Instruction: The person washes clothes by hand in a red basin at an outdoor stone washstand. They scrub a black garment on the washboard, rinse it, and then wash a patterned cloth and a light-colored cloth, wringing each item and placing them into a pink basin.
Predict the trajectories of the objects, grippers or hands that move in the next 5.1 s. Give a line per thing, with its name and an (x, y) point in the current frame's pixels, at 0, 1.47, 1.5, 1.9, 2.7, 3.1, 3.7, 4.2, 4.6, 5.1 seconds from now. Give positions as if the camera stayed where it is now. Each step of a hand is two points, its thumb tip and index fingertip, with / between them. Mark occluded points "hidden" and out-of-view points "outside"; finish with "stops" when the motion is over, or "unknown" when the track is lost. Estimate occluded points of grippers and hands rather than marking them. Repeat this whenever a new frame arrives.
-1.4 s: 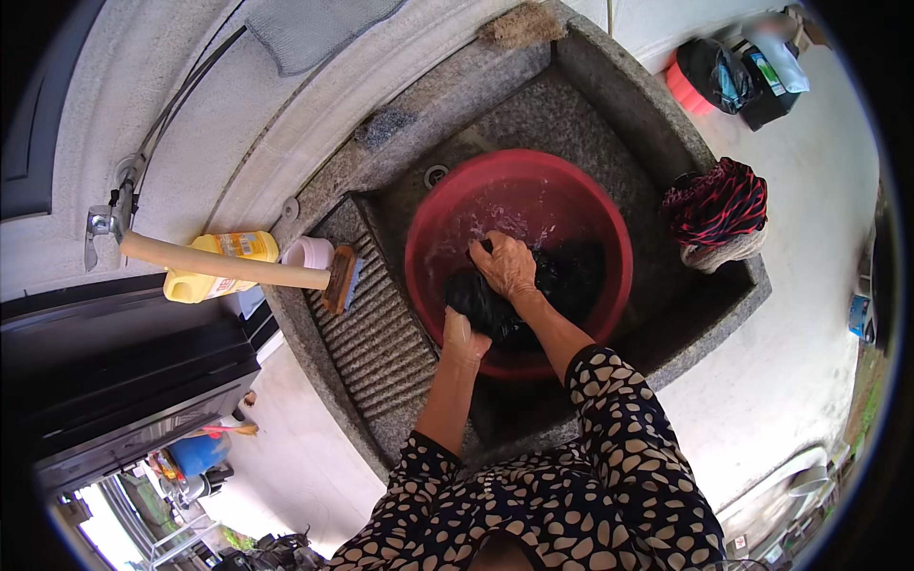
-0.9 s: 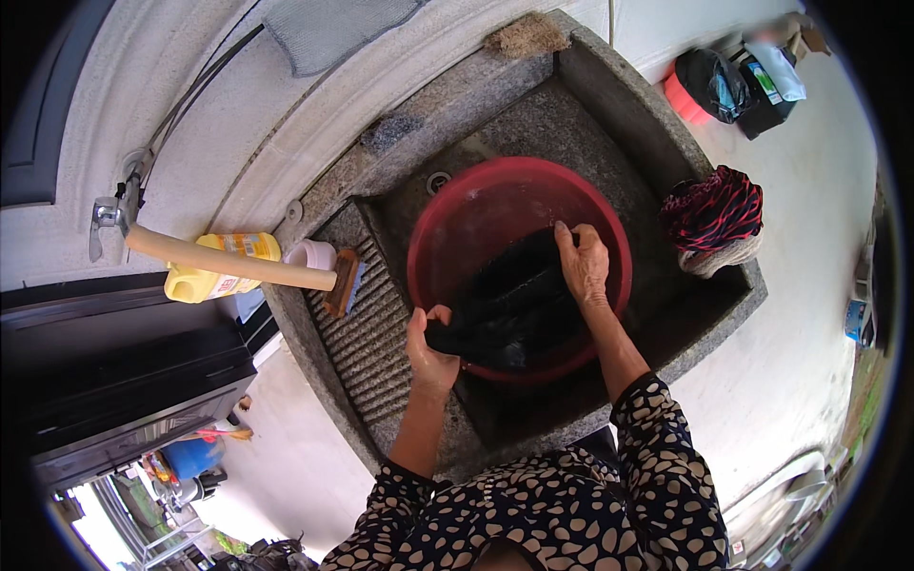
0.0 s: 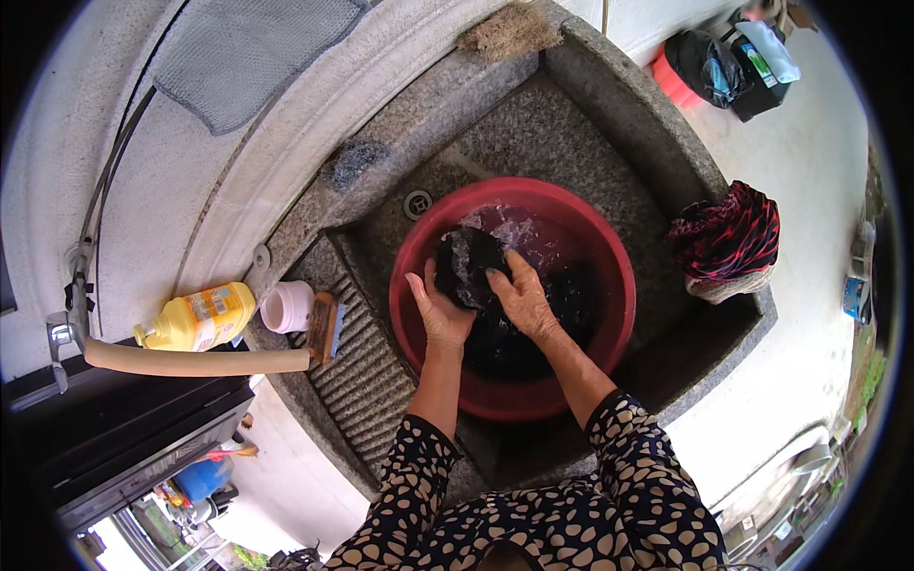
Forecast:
black garment: (507, 311) (515, 317) (517, 319) (506, 316) (459, 378) (453, 381) (465, 375) (462, 377) (461, 381) (467, 376)
left hand: (415, 270)/(450, 254) (465, 301)/(462, 275) (464, 301)/(463, 275) (416, 339)/(426, 320) (410, 465)/(383, 451) (432, 446)/(376, 423) (452, 435)/(394, 407) (459, 435)/(399, 402) (448, 425)/(387, 403) (458, 434)/(393, 400)
right hand: (491, 273)/(488, 259) (523, 264)/(531, 238) (525, 264)/(532, 237) (564, 252)/(560, 231) (367, 404)/(358, 389) (391, 464)/(390, 456) (380, 398)/(384, 394) (378, 394)/(390, 393) (395, 441)/(408, 433) (407, 451)/(418, 441)

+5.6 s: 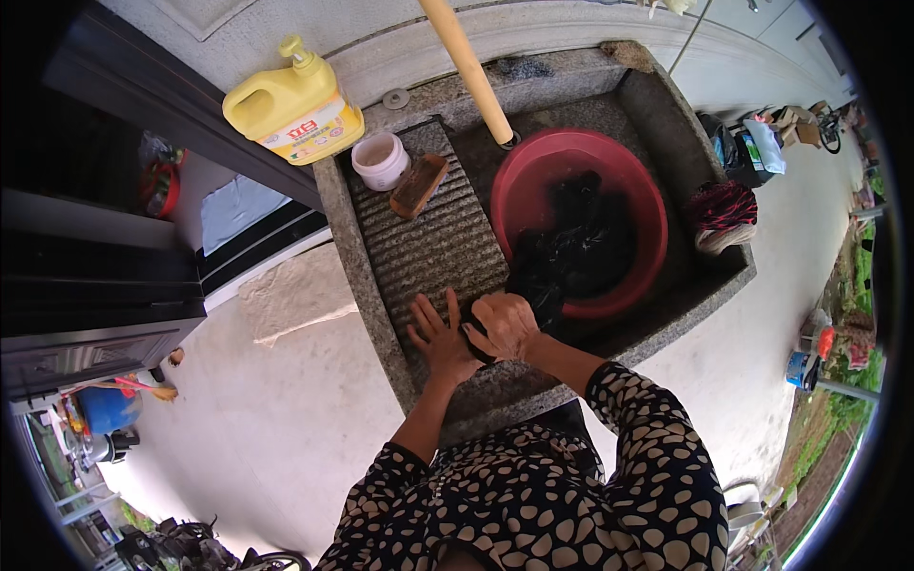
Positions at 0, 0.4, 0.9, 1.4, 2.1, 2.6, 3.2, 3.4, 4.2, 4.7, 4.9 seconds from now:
black garment: (551, 263) (542, 263) (530, 259) (643, 186) (567, 253) (570, 237) (576, 251) (595, 248) (614, 183) (564, 244) (573, 233)
left hand: (504, 346)/(443, 291) (480, 333)/(436, 289) (474, 310)/(458, 288) (564, 172)/(565, 143) (543, 245)/(539, 210) (550, 262)/(562, 244) (547, 333)/(553, 325) (536, 332)/(529, 320) (530, 194)/(533, 177) (541, 275)/(543, 263) (549, 268)/(544, 251)
right hand: (467, 325)/(481, 318) (465, 336)/(483, 331) (519, 193)/(522, 201) (696, 123)/(687, 129) (556, 214)/(560, 198) (573, 243)/(570, 222) (590, 267)/(584, 248) (639, 204)/(632, 188) (679, 137)/(666, 126) (584, 263)/(571, 233) (617, 262)/(595, 234)

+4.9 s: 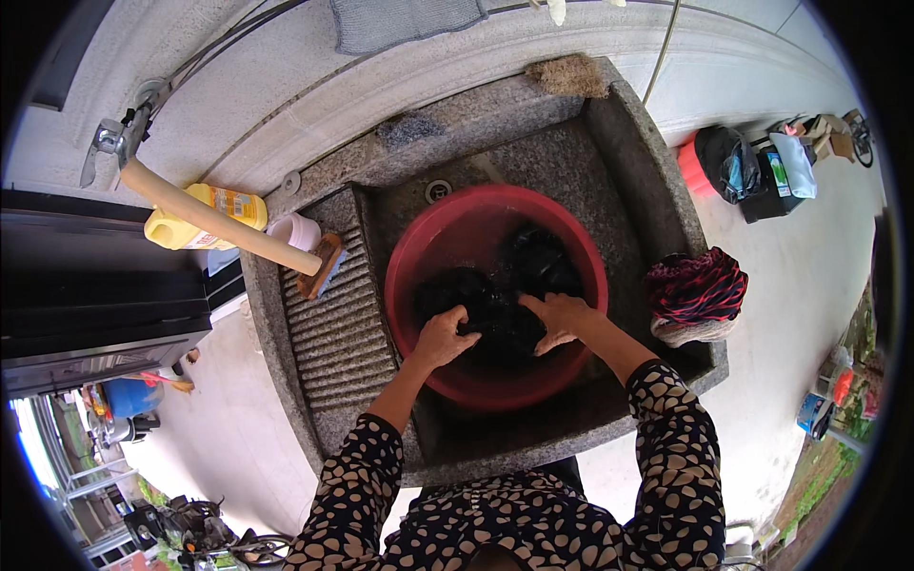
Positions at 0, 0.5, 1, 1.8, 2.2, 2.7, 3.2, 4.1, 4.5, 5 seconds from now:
black garment: (500, 303) (424, 369) (287, 387) (350, 373) (366, 385) (378, 371) (379, 392) (388, 419) (377, 410) (353, 382)
left hand: (468, 339)/(465, 320) (430, 351)/(384, 304) (220, 523)/(196, 488) (391, 465)/(385, 451) (324, 360)/(308, 324) (340, 324)/(333, 317) (341, 338)/(344, 343) (352, 381)/(354, 376) (339, 377)/(341, 367) (337, 370)/(340, 366)
right hand: (547, 340)/(527, 304) (448, 422)/(395, 354) (444, 369)/(426, 339) (343, 319)/(347, 283) (360, 314)/(371, 283) (338, 326)/(348, 321) (341, 336)/(347, 334) (347, 377)/(356, 374) (333, 382)/(345, 368) (337, 370)/(344, 355)

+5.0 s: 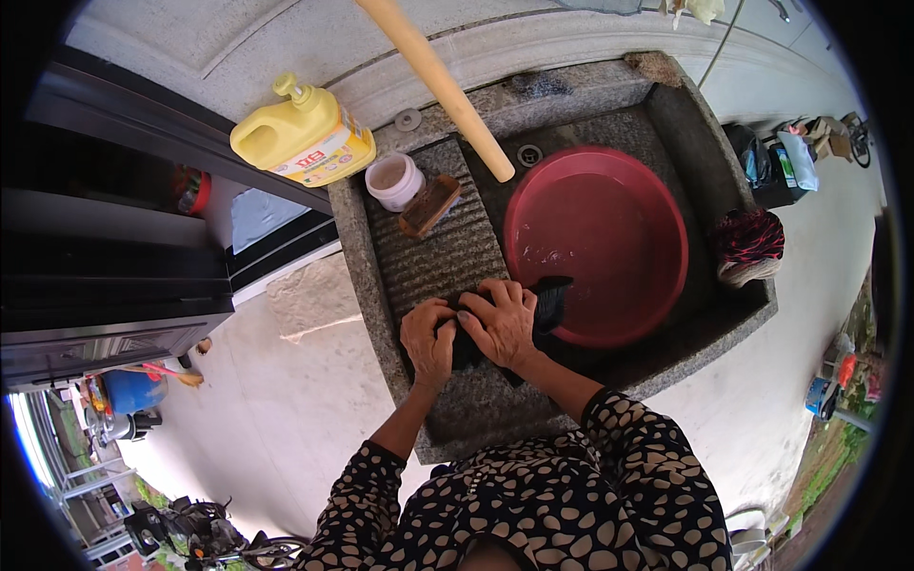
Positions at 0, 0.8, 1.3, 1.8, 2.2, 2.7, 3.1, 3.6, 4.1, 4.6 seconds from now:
black garment: (474, 331) (474, 351) (459, 329) (478, 382) (475, 363) (509, 338) (570, 325) (585, 273) (580, 260) (641, 255)
left hand: (452, 320)/(451, 318) (459, 351)/(450, 328) (439, 299)/(434, 290) (470, 378)/(460, 355) (453, 330)/(455, 323) (486, 360)/(451, 318) (489, 367)/(462, 324) (490, 356)/(475, 336) (577, 334)/(575, 291) (621, 285)/(591, 225)
right hand: (462, 315)/(466, 300) (468, 352)/(479, 331) (448, 287)/(459, 282) (476, 383)/(478, 357) (468, 322)/(474, 317) (542, 250)/(547, 269) (722, 188)/(703, 219) (656, 209)/(663, 192) (580, 280)/(566, 231) (690, 260)/(638, 192)

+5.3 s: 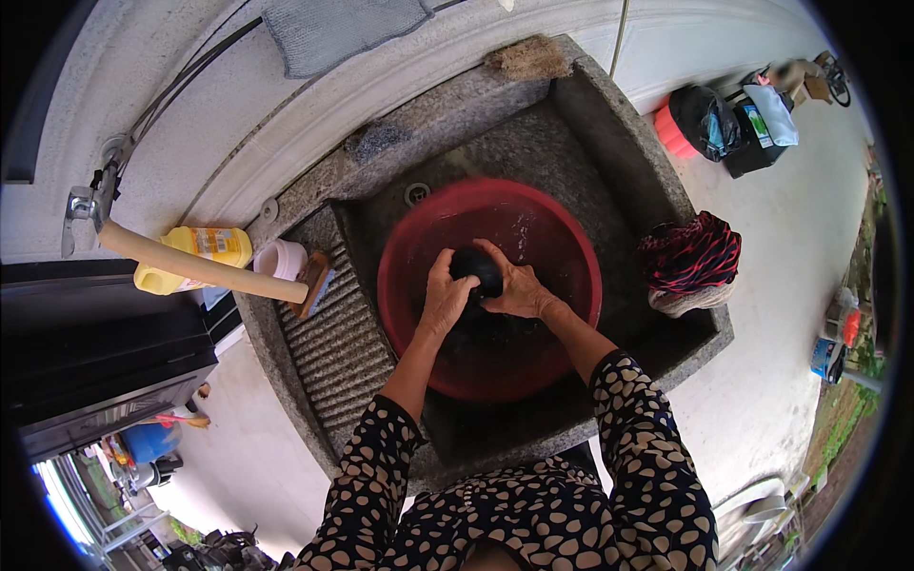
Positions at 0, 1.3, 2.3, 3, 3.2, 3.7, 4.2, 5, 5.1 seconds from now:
black garment: (478, 278) (420, 436) (481, 337) (368, 395) (369, 405) (373, 402) (360, 390) (378, 423) (376, 415)
left hand: (482, 279)/(472, 258) (396, 319)/(453, 300) (444, 371)/(445, 328) (387, 425)/(376, 379) (392, 425)/(358, 378) (409, 416)/(350, 390) (377, 390)/(341, 382) (409, 445)/(363, 412) (407, 440)/(365, 407)
right hand: (484, 306)/(478, 241) (435, 507)/(357, 541) (510, 272)/(478, 245) (359, 421)/(345, 372) (352, 415)/(349, 389) (350, 376)/(354, 372) (339, 368)/(347, 365) (377, 421)/(379, 416) (375, 408)/(379, 406)

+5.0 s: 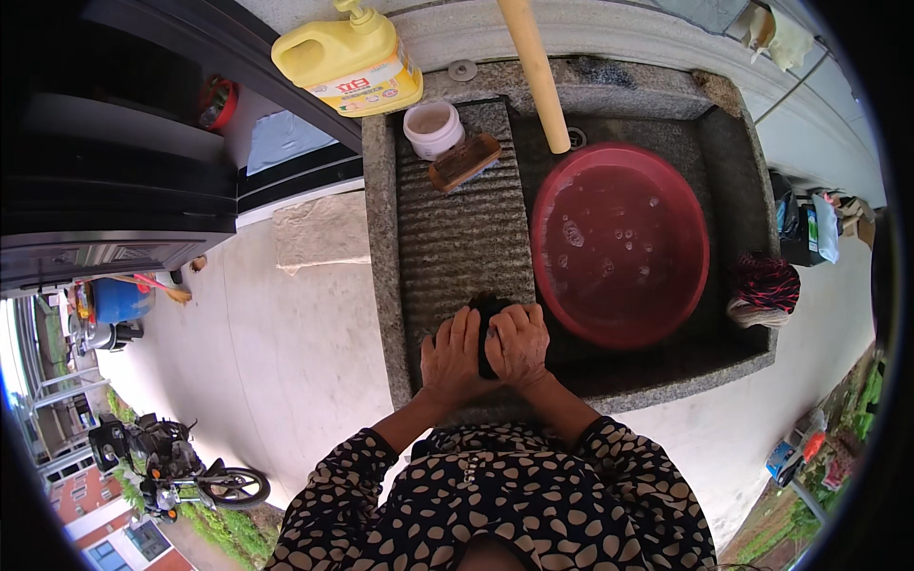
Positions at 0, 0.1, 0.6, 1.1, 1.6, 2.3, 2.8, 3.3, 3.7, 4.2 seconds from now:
black garment: (487, 331) (484, 323) (471, 306) (484, 333) (491, 321) (461, 288) (450, 281) (449, 284) (449, 282) (456, 278)
red plastic basin: (620, 246) (620, 246) (620, 246) (620, 246) (620, 246) (613, 239) (627, 231) (647, 216) (644, 213) (688, 229)
left hand: (503, 368)/(475, 315) (502, 362)/(474, 311) (502, 318)/(460, 292) (506, 357)/(484, 307) (503, 342)/(490, 300) (465, 291)/(417, 275) (459, 288)/(404, 281) (459, 289)/(404, 284) (460, 289)/(408, 282) (469, 287)/(417, 276)
right hand: (492, 328)/(496, 323) (492, 313)/(496, 313) (471, 277)/(481, 285) (489, 306)/(492, 286) (494, 299)/(500, 299) (671, 291)/(695, 299) (687, 289)/(691, 280) (719, 228)/(724, 232) (710, 218)/(722, 228) (737, 276)/(749, 289)

